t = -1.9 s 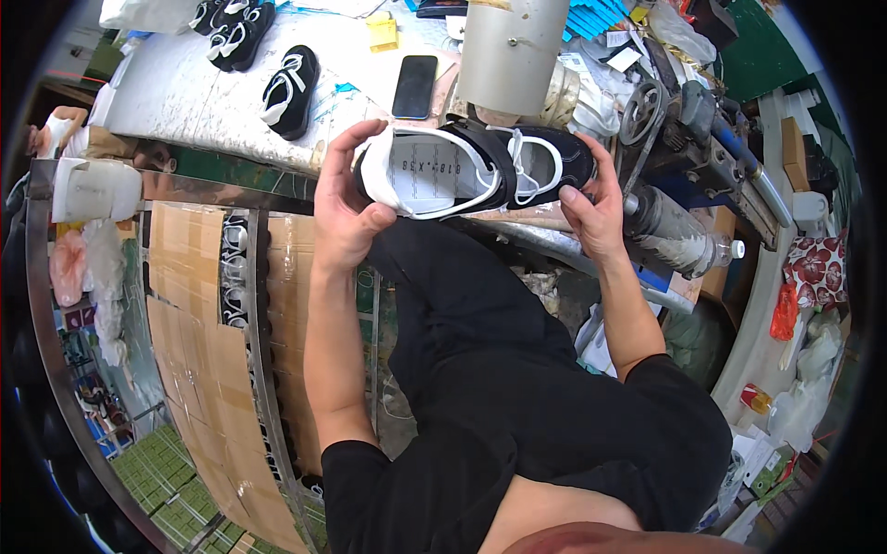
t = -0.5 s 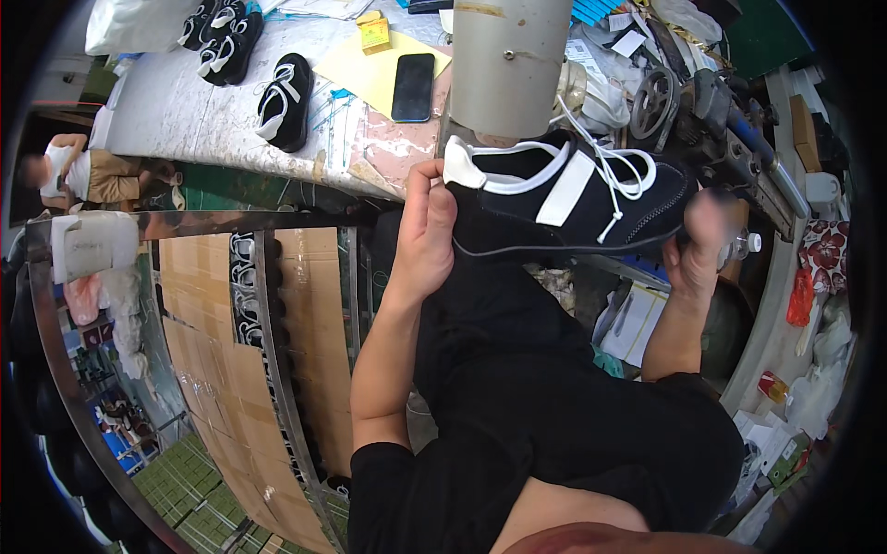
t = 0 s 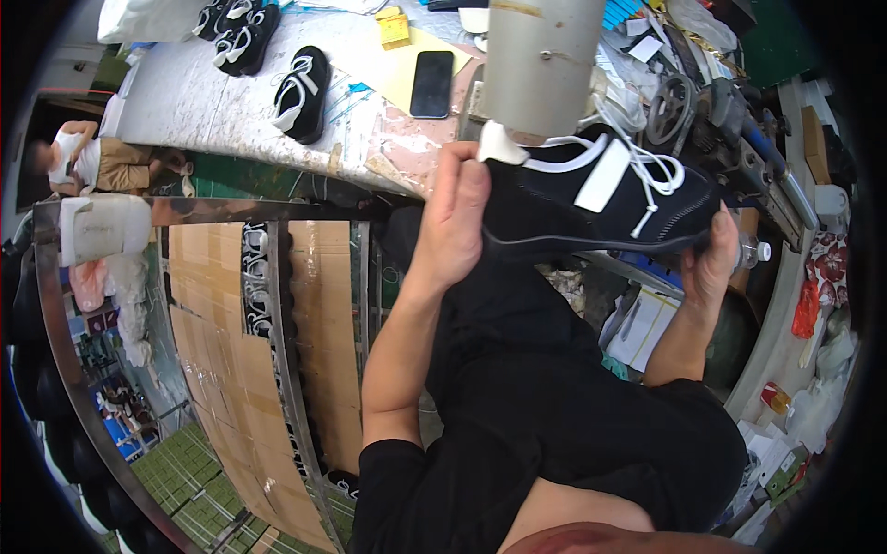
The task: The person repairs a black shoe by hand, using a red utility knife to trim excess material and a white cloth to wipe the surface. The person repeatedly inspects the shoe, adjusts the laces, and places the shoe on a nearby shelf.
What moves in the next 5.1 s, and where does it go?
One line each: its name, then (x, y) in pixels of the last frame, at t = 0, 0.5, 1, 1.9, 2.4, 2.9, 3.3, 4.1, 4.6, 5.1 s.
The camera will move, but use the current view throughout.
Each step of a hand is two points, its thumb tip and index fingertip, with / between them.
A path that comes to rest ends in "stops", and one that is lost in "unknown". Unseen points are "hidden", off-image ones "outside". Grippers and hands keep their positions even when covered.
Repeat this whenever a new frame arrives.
black shoe with white laces: (596, 194) (501, 191) (503, 195) (449, 238) (464, 256) (449, 243) (457, 233) (331, 49) stops
left hand: (473, 160)/(491, 155) (375, 171)/(434, 186) (354, 191)/(389, 165) (354, 344)/(331, 300) (412, 379)/(365, 322) (324, 363)/(348, 276) (427, 303)/(371, 270) (338, 219)/(336, 217) (288, 234)/(269, 242) (392, 360)/(379, 361)
right hand: (718, 210)/(693, 181) (631, 155)/(614, 146) (641, 183)/(628, 136) (558, 162)/(524, 123) (555, 173)/(522, 142) (545, 138)/(525, 116) (532, 167)/(524, 147) (507, 276)/(506, 271) (504, 269)/(513, 272) (480, 259)/(481, 256)

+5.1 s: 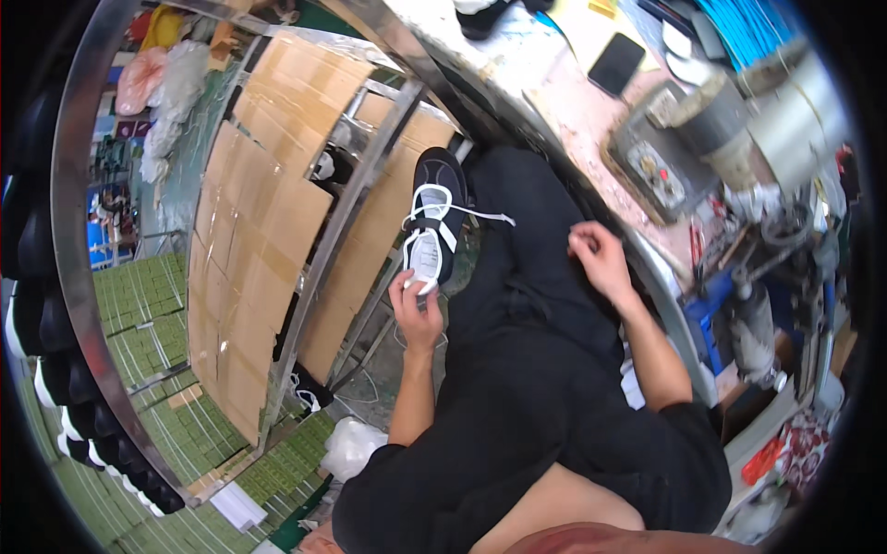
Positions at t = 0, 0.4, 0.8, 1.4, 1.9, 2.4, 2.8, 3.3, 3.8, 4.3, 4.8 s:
black shoe with white laces: (434, 222) (561, 267) (560, 263) (563, 262) (561, 261) (560, 267) (557, 263) (573, 274) (670, 208) (667, 214) (647, 179)
left hand: (435, 286)/(424, 281) (540, 333)/(534, 306) (548, 241)/(549, 233) (544, 236)/(561, 237) (565, 235)/(569, 227) (571, 259)/(583, 259) (520, 230)/(523, 222) (530, 348)/(538, 260) (570, 250)/(569, 136) (518, 203)/(572, 169) (507, 156)/(551, 130)
right hand: (573, 237)/(574, 235) (571, 251)/(571, 241) (578, 246)/(579, 240) (586, 267)/(579, 266) (575, 244)/(564, 246) (576, 246)/(575, 257) (586, 268)/(587, 269) (624, 231)/(619, 214) (735, 224)/(733, 209) (752, 236)/(757, 189) (752, 200)/(740, 165)

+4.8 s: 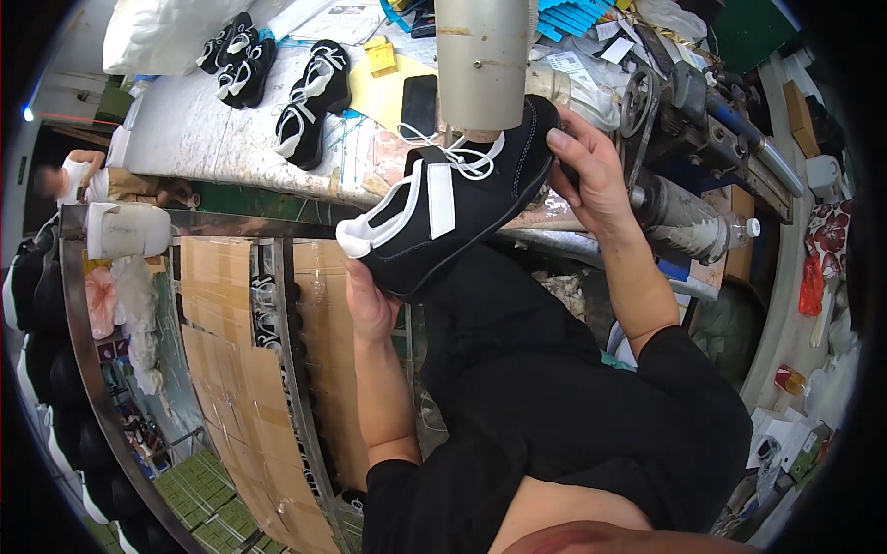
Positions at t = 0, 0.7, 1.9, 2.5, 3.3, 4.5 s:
black shoe with white laces: (450, 201) (532, 202) (579, 226) (536, 241) (498, 221) (471, 317)
left hand: (339, 264)/(373, 215) (404, 203)/(454, 180) (452, 229)/(455, 170) (451, 267)/(434, 199) (394, 160)/(436, 166) (462, 297)/(467, 298)
right hand: (553, 134)/(535, 111) (653, 184)/(635, 166) (668, 283)/(719, 207) (637, 261)/(644, 205) (577, 270)/(555, 250) (498, 296)/(493, 280)

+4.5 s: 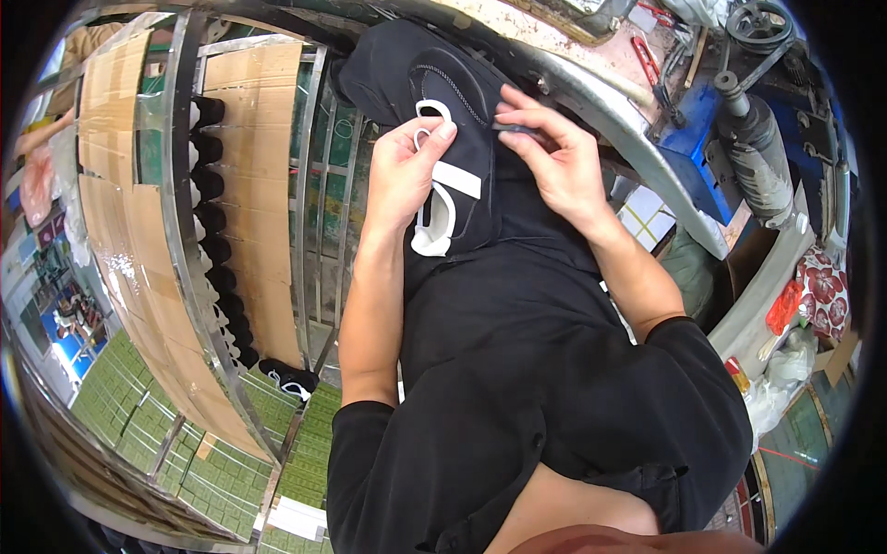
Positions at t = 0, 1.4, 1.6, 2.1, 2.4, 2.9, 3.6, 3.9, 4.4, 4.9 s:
black shoe with white laces: (455, 155) (467, 160) (467, 162) (467, 159) (467, 155) (478, 144) (517, 147) (469, 135) (469, 135) (398, 41)
small dark rubbing block: (518, 130) (498, 126) (491, 145) (505, 147) (515, 148) (573, 53) hidden hidden hidden hidden
left hand: (449, 122)/(455, 127) (461, 123)/(469, 133) (461, 129)/(469, 138) (459, 125)/(468, 136) (456, 125)/(470, 136) (499, 150)/(487, 145) (464, 244)/(400, 163) (439, 222)/(339, 149) (443, 222)/(330, 124) (327, 124)/(353, 100)
right hand: (507, 135)/(503, 111) (485, 139)/(493, 125) (488, 143)/(491, 129) (496, 147)/(502, 134) (505, 151)/(513, 142) (561, 54)/(555, 34) (644, 29)/(614, 9) (628, 22)/(596, 9) (618, 32)/(593, 24) (583, 34)/(563, 27)

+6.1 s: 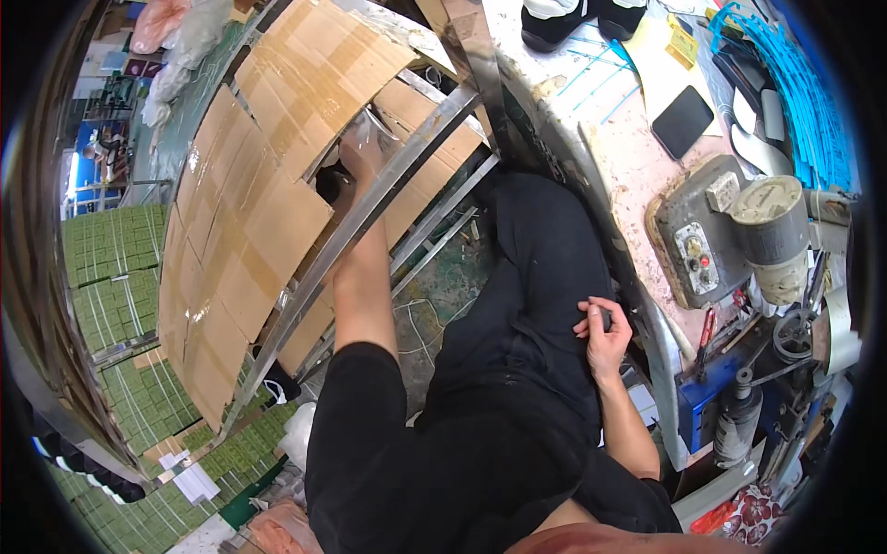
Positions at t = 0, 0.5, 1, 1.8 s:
black shoe with white laces: hidden (522, 289) (556, 319) (562, 325)
left hand: (379, 132)/(365, 129) (489, 356)/(480, 348) (545, 334)/(559, 295) (549, 328)/(549, 301)
right hand: (593, 307)/(591, 296) (608, 290)/(613, 269) (573, 321)/(571, 307) (596, 307)/(594, 304)

